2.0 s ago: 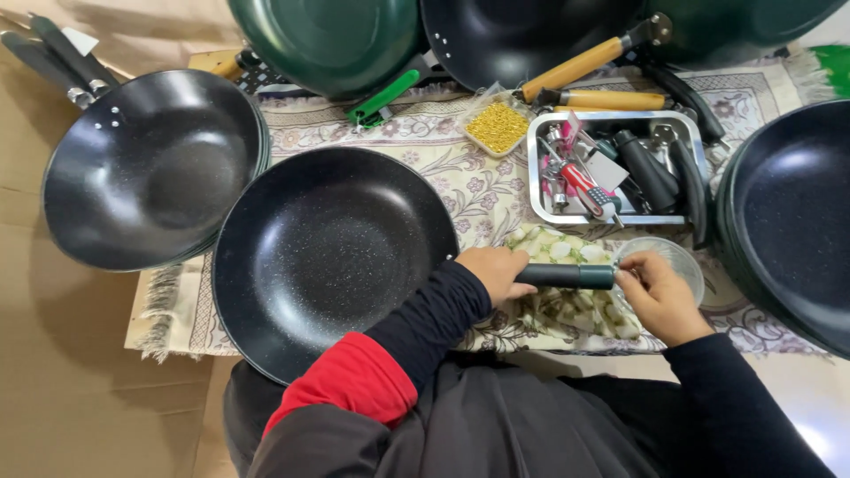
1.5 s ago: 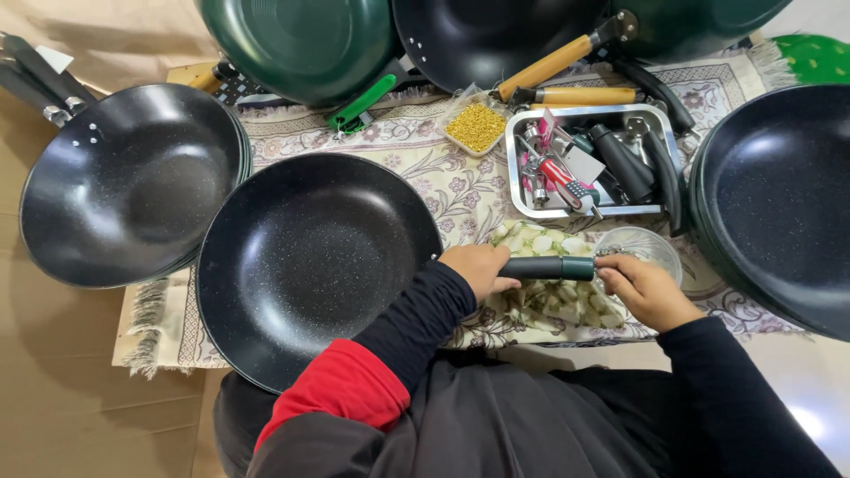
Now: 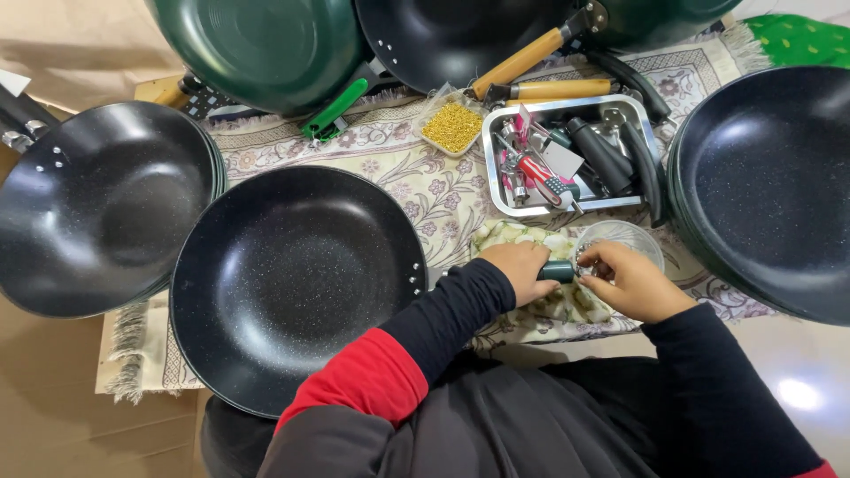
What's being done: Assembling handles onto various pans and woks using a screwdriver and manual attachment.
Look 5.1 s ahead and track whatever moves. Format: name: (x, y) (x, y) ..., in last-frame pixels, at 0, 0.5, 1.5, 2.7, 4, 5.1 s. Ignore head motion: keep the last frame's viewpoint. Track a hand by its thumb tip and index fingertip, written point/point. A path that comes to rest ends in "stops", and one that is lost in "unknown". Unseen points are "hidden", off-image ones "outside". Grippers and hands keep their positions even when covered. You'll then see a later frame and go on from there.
left hand: (557, 282)/(545, 255) (556, 282)/(543, 259) (571, 294)/(556, 263) (573, 300)/(560, 267) (565, 315)/(559, 282) (561, 316)/(559, 286)
right hand: (583, 277)/(580, 255) (580, 280)/(574, 261) (601, 272)/(597, 262) (585, 304)/(581, 270) (574, 276)/(572, 278) (563, 323)/(562, 294)

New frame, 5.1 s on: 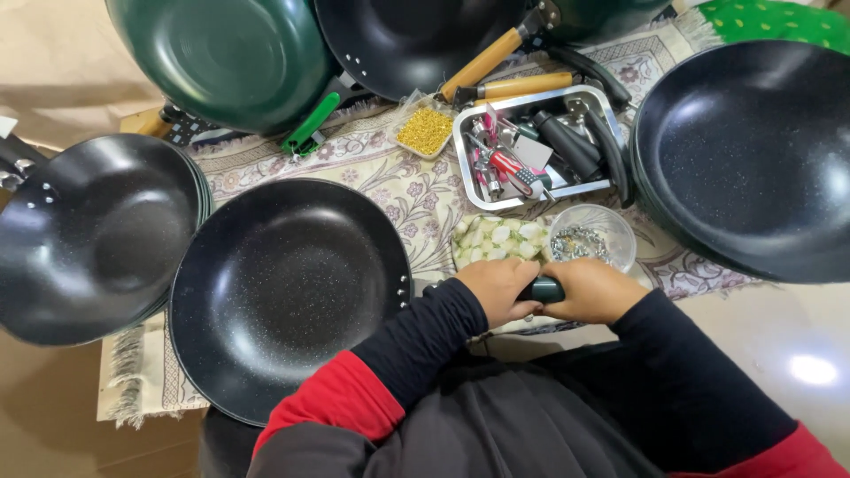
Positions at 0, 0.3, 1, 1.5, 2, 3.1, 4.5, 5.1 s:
left hand: (537, 302)/(534, 274) (535, 279)/(525, 267) (536, 290)/(528, 269) (533, 282)/(528, 259) (533, 296)/(527, 272) (534, 295)/(527, 268) (524, 296)/(523, 267) (526, 295)/(523, 266)
right hand: (542, 310)/(540, 283) (550, 287)/(541, 253) (537, 297)/(533, 261) (546, 267)/(545, 255) (538, 299)/(538, 269) (560, 283)/(558, 260) (552, 286)/(549, 269) (540, 293)/(539, 269)

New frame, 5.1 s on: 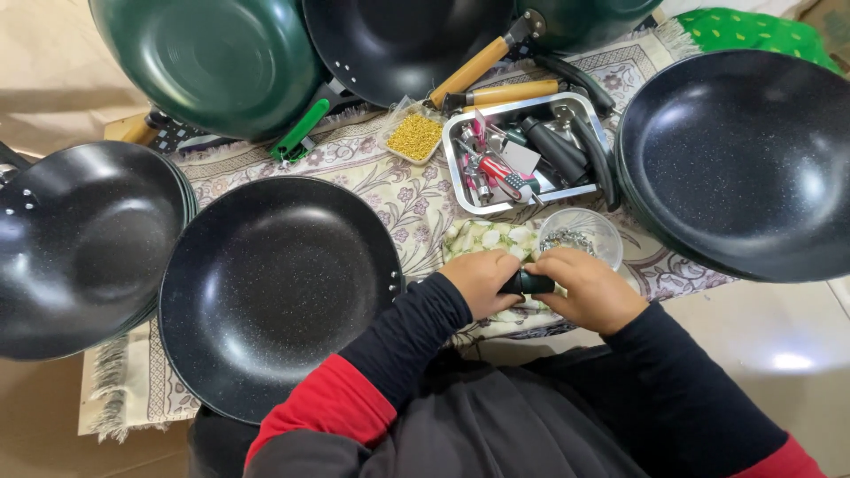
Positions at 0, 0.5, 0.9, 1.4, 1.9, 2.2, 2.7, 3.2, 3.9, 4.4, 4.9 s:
left hand: (519, 296)/(515, 268) (518, 298)/(515, 271) (517, 291)/(515, 264) (517, 297)/(516, 266) (519, 300)/(524, 270) (523, 294)/(534, 263) (530, 295)/(529, 271) (533, 295)/(541, 263) (533, 293)/(530, 268) (533, 291)/(526, 268) (525, 293)/(527, 259)
right hand: (533, 294)/(531, 271) (529, 290)/(525, 268) (525, 292)/(522, 256) (546, 279)/(533, 258) (537, 310)/(528, 266) (566, 287)/(557, 266) (558, 292)/(554, 269) (555, 294)/(552, 272) (561, 291)/(555, 270) (566, 277)/(561, 264) (542, 300)/(537, 266)

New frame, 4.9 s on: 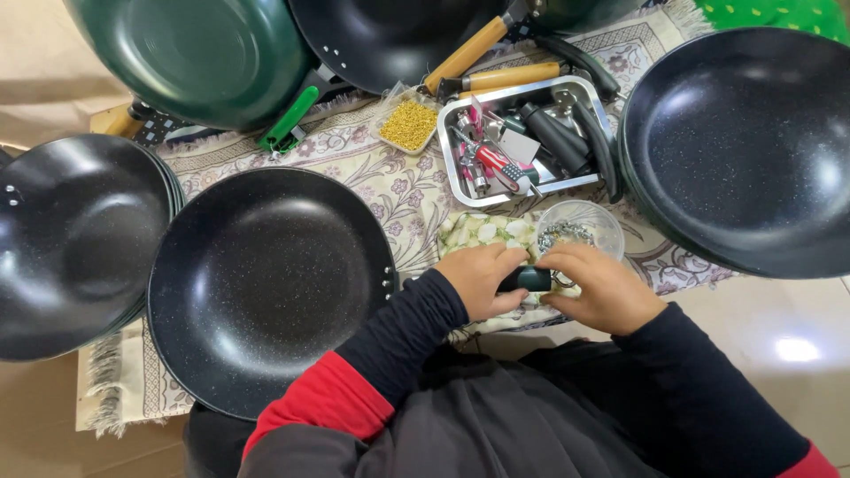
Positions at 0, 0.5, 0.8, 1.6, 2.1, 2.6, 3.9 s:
left hand: (523, 290)/(527, 255) (525, 296)/(526, 268) (527, 293)/(522, 266) (527, 292)/(522, 265) (526, 293)/(520, 266) (505, 276)/(503, 250) (403, 336)/(405, 276)
right hand: (541, 296)/(537, 262) (539, 281)/(536, 269) (541, 300)/(539, 261) (568, 290)/(562, 259) (567, 290)/(559, 264) (560, 277)/(550, 250) (493, 289)/(486, 256)

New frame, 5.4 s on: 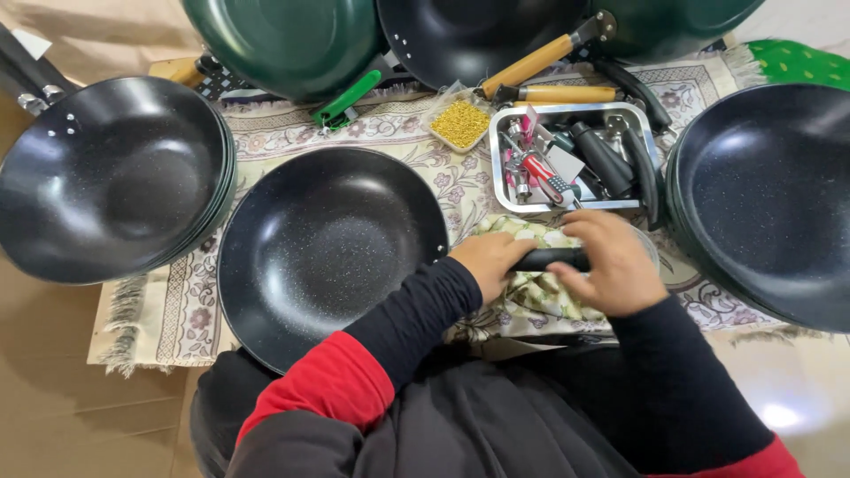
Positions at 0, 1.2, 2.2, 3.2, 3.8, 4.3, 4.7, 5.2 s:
black speckled wok with dark green handle: (335, 259) (314, 263) (311, 263) (309, 266) stops
left hand: (512, 273)/(536, 239) (551, 249)/(561, 211) (556, 235)/(552, 211) (555, 239)/(550, 215) (553, 241)/(550, 216) (553, 241)/(550, 217) (516, 257)/(517, 227) (511, 253)/(510, 229)
right hand: (553, 264)/(565, 232) (572, 213)/(564, 213) (588, 233)/(590, 210) (579, 215)/(573, 212) (578, 238)/(579, 215) (582, 227)/(581, 214) (580, 220)/(575, 215) (580, 244)/(582, 226)

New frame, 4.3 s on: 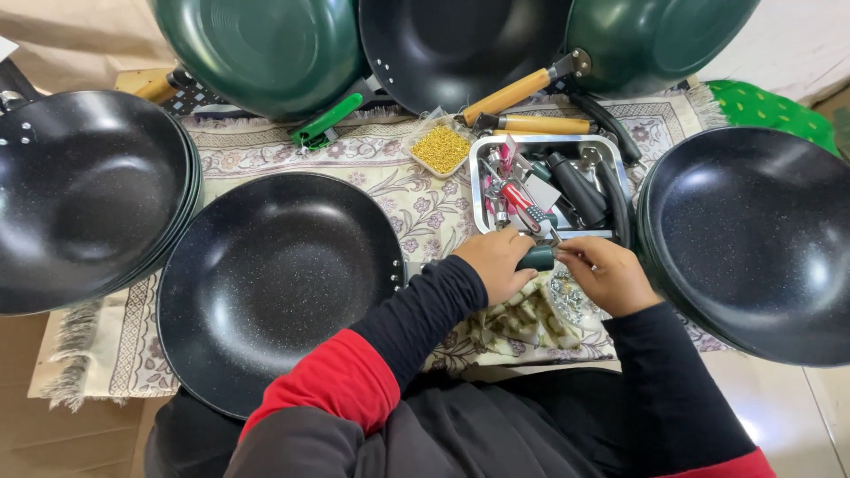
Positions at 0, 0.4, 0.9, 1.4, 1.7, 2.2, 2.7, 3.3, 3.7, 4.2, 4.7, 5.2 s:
left hand: (534, 269)/(530, 243) (497, 283)/(498, 252) (492, 279)/(492, 254) (530, 285)/(535, 245) (535, 275)/(533, 250) (537, 272)/(531, 248) (536, 273)/(529, 250) stops
right hand: (561, 254)/(561, 241) (560, 246)/(555, 241) (560, 271)/(561, 253) (562, 260)/(555, 246) (558, 254)/(551, 247) (568, 270)/(564, 253) (563, 260)/(555, 248) (557, 266)/(551, 249) (561, 272)/(556, 257) (560, 261)/(553, 250) (559, 277)/(558, 259) (561, 275)/(558, 265)

